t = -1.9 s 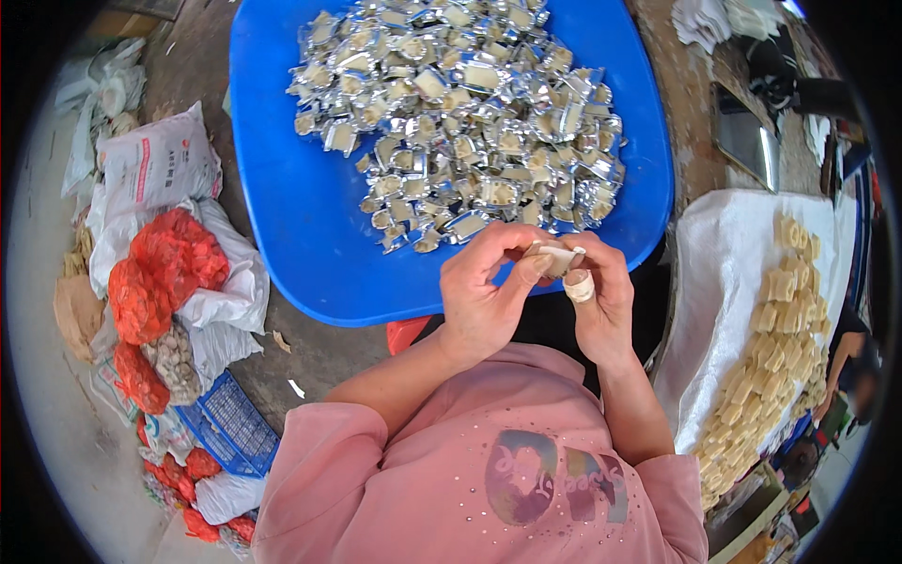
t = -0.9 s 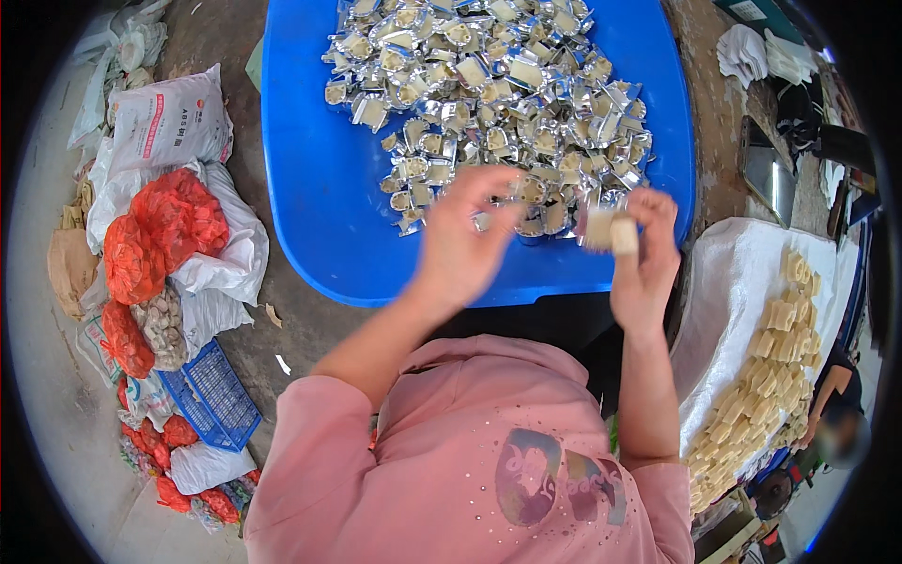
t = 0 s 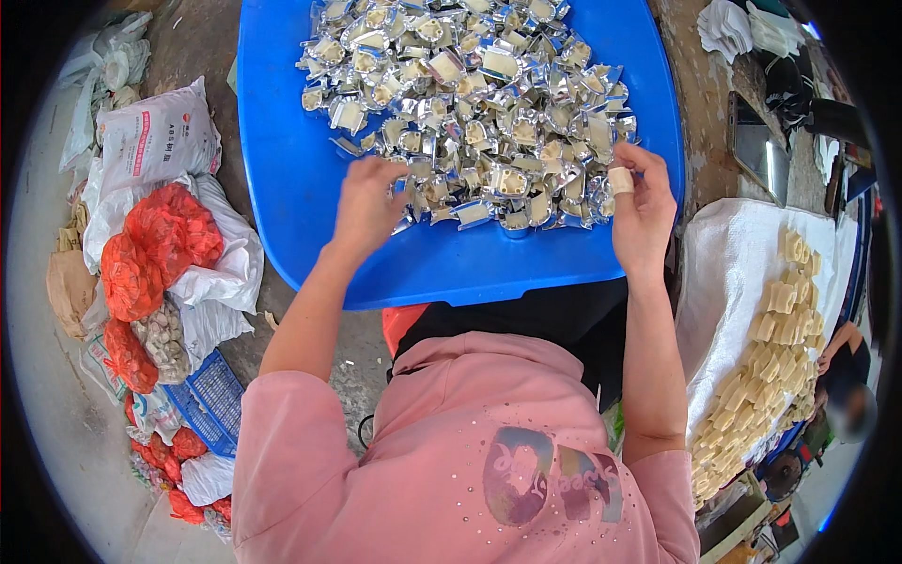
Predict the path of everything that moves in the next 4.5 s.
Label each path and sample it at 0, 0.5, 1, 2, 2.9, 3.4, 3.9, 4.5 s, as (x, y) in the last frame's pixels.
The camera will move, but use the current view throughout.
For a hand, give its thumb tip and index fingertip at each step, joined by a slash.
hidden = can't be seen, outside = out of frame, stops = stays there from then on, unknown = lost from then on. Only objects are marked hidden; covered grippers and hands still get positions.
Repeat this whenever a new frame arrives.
chrome and cream plastic part: hidden hidden (399, 193) (499, 244) (551, 284) (558, 279) (580, 274) (579, 276)
left hand: (395, 190)/(394, 165) (416, 215)/(420, 180) (390, 212)/(400, 200) (470, 251)/(467, 244) (515, 292)/(504, 280) (535, 291)/(523, 275) (537, 288)/(527, 272) (536, 281)/(537, 276)
right hand: (617, 176)/(620, 146) (581, 201)/(582, 174) (579, 217)/(579, 188) (500, 277)/(506, 234) (536, 297)/(548, 280) (541, 299)/(550, 276) (558, 285)/(570, 264) (554, 292)/(573, 263)

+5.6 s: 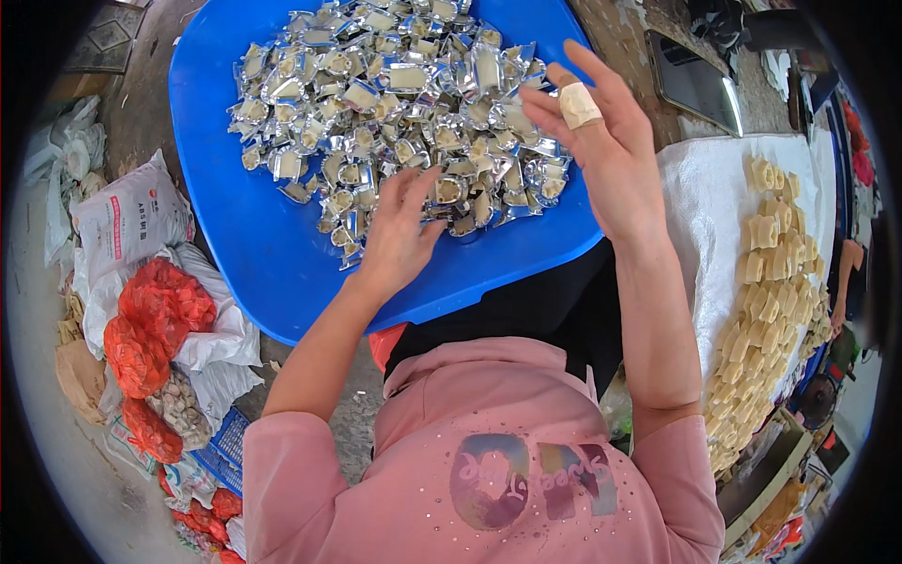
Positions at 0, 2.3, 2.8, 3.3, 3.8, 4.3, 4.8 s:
chrome and cream plastic part: hidden (482, 259) (466, 242) (488, 180) (508, 123) stops
chrome and cream plastic part: hidden hidden hidden hidden (419, 204) (407, 224) (380, 219)
chrome and cream plastic part: hidden hidden hidden hidden hidden (436, 228) (446, 244)
left hand: (439, 219)/(436, 171) (483, 288)/(454, 236) (459, 256)/(448, 215) (420, 221)/(426, 178) (418, 225)/(421, 178) (416, 252)/(403, 191) (402, 238)/(383, 189)
right hand: (566, 91)/(559, 53) (481, 290)/(499, 237) (487, 258)/(482, 214) (476, 235)/(462, 219) (485, 223)/(472, 218) (455, 250)/(438, 233) (468, 256)/(454, 245)

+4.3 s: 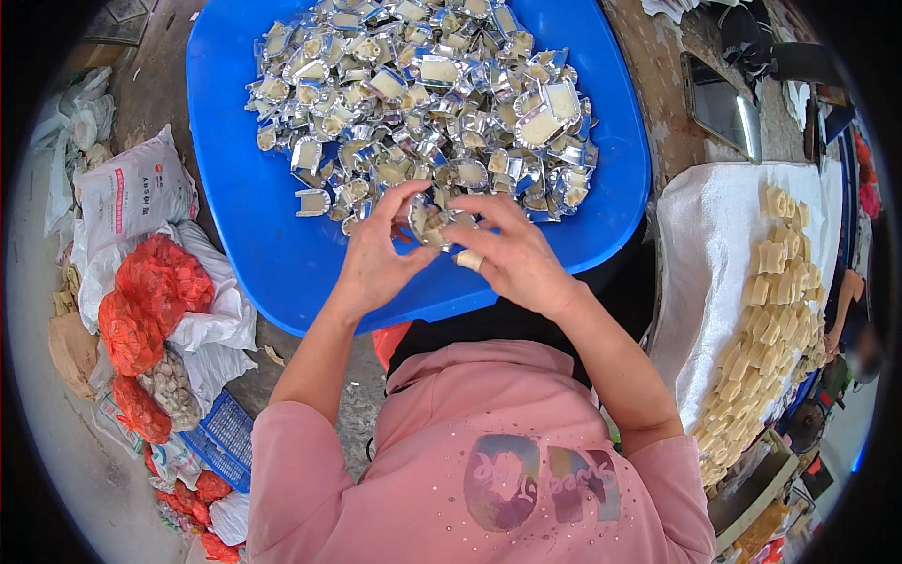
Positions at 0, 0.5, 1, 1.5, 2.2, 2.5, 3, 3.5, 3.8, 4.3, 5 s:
chrome and cream plastic part: (426, 219) (399, 212) (400, 230) (430, 228) (452, 234) (460, 253) hidden hidden hidden hidden hidden
chrome and cream plastic part: (455, 226) (466, 242) (454, 220) (454, 220) (454, 220) (454, 220) (454, 220) hidden hidden hidden hidden
left hand: (433, 248)/(425, 185) (420, 233)/(404, 182) (387, 226)/(409, 182) (420, 217)/(444, 199) (442, 225)/(469, 218) (455, 244)/(479, 229) (340, 210)/(328, 184) (416, 215)/(441, 192) (397, 211)/(417, 197) (357, 192)/(379, 171) (456, 180)/(419, 133)
right hand: (473, 249)/(458, 231) (488, 257)/(476, 245) (508, 221)/(507, 185) (476, 258)/(472, 227) (465, 258)/(462, 222) (477, 269)/(464, 239) (508, 224)/(485, 192) (498, 203)/(495, 200) (526, 180)/(517, 180) (562, 121)/(548, 102) (600, 183)/(600, 141)

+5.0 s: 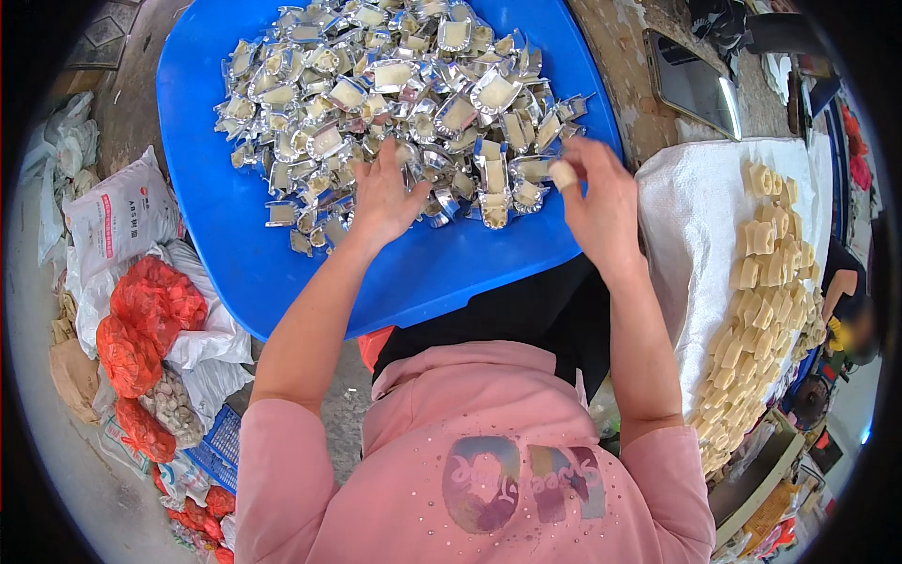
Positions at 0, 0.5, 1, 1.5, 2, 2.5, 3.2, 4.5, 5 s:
chrome and cream plastic part: hidden hidden hidden hidden hidden hidden hidden (441, 256) (471, 266)
left hand: (426, 183)/(386, 139) (437, 200)/(413, 160) (444, 180)/(427, 153) (435, 191)/(413, 156) (432, 186)/(412, 148) (426, 189)/(422, 150) (331, 207)/(321, 177) (430, 258)/(425, 237) (452, 269)/(446, 265)
right hand: (568, 175)/(565, 131) (530, 208)/(512, 155) (500, 204)/(510, 143) (477, 199)/(500, 159) (461, 191)/(479, 158) (458, 175)/(475, 143) (411, 220)/(398, 170) (460, 264)/(436, 235) (479, 272)/(469, 245)

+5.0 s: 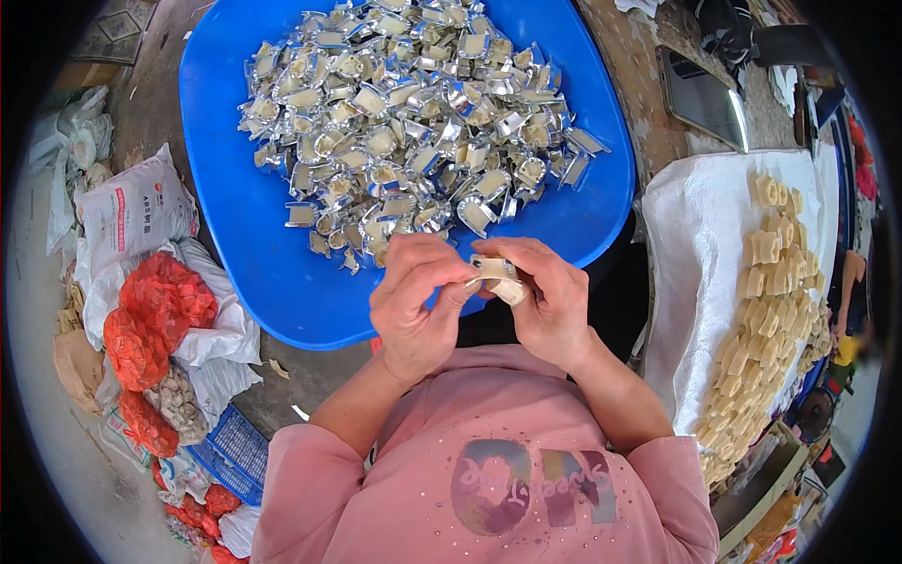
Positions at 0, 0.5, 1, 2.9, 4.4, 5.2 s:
chrome and cream plastic part: (492, 269) (511, 266) (520, 205) hidden hidden hidden
left hand: (474, 272)/(469, 267) (492, 267)/(490, 259) (390, 201)/(396, 181) (443, 219)/(441, 205) (299, 52)/(288, 59) (336, 66)/(350, 63)
right hand: (498, 277)/(491, 249) (503, 276)/(509, 243) (523, 220)/(519, 185) (489, 225)/(486, 194) (513, 257)/(510, 232) (518, 265)/(504, 230)

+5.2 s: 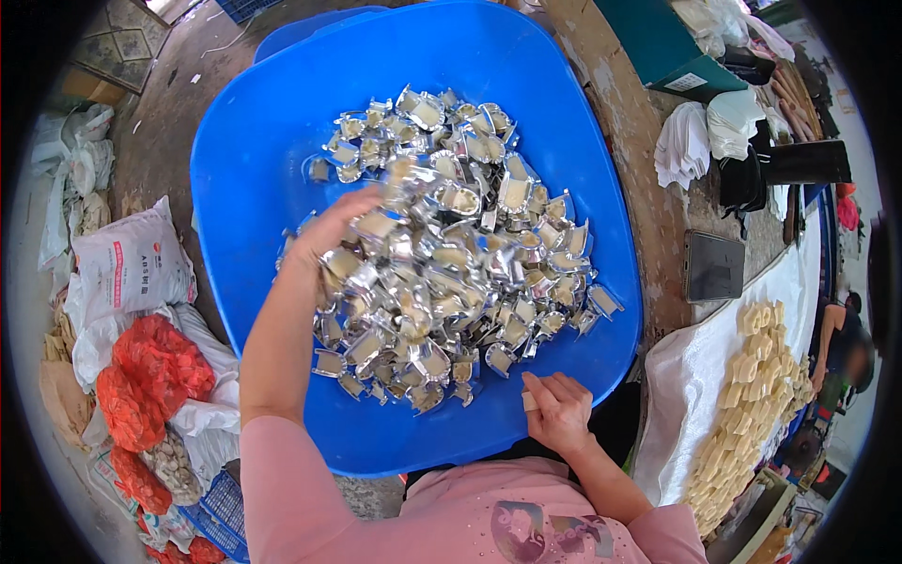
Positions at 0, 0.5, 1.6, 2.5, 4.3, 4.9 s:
chrome and cream plastic part: hidden hidden (521, 347) (547, 377) hidden hidden
left hand: (369, 199)/(379, 187) (528, 379)/(535, 330) (427, 373)/(435, 345) (512, 405)/(524, 388) (432, 306)/(424, 272) (408, 250)/(401, 232)
right hand: (534, 402)/(525, 376) (553, 379)/(554, 359) (549, 358)/(549, 330) (564, 385)/(565, 370) (565, 380)/(557, 361) (539, 328)/(535, 304)

